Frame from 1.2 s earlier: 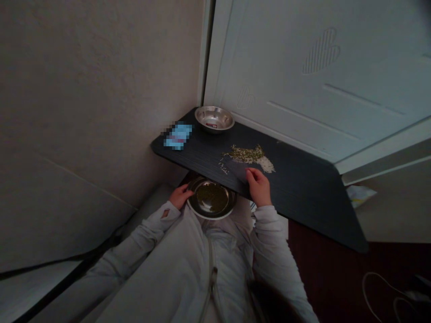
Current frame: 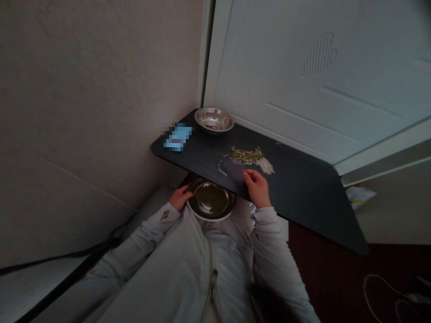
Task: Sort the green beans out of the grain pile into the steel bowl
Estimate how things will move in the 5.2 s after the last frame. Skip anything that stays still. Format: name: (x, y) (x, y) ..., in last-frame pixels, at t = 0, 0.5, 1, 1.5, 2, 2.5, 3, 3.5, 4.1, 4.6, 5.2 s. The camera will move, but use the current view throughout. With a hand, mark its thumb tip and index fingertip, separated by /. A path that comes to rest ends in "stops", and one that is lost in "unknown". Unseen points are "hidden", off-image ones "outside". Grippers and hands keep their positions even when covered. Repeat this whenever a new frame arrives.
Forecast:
clear plastic scraper card: (234, 171) (230, 168) (229, 169) (228, 170) (222, 169) (228, 169) (251, 174) (267, 170) (231, 150) (232, 151) (226, 156)
right hand: (244, 174)/(242, 173) (237, 173)/(235, 173) (238, 173)/(236, 173) (236, 174)/(234, 174) (231, 175)/(229, 175) (235, 178)/(235, 180) (258, 179)/(257, 181) (275, 173)/(274, 175) (241, 156)/(238, 157) (239, 158)/(236, 156) (232, 162)/(230, 158)

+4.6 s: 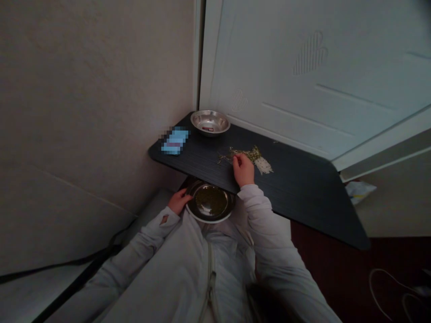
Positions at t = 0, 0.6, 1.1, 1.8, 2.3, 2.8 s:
clear plastic scraper card: (229, 153) (223, 157) (218, 163) (230, 163) (236, 172) (234, 181)
right hand: (236, 159)/(233, 157) (230, 163)/(227, 160) (227, 170)/(224, 167) (237, 168)/(235, 166) (248, 176)/(246, 175) (245, 183)/(243, 183)

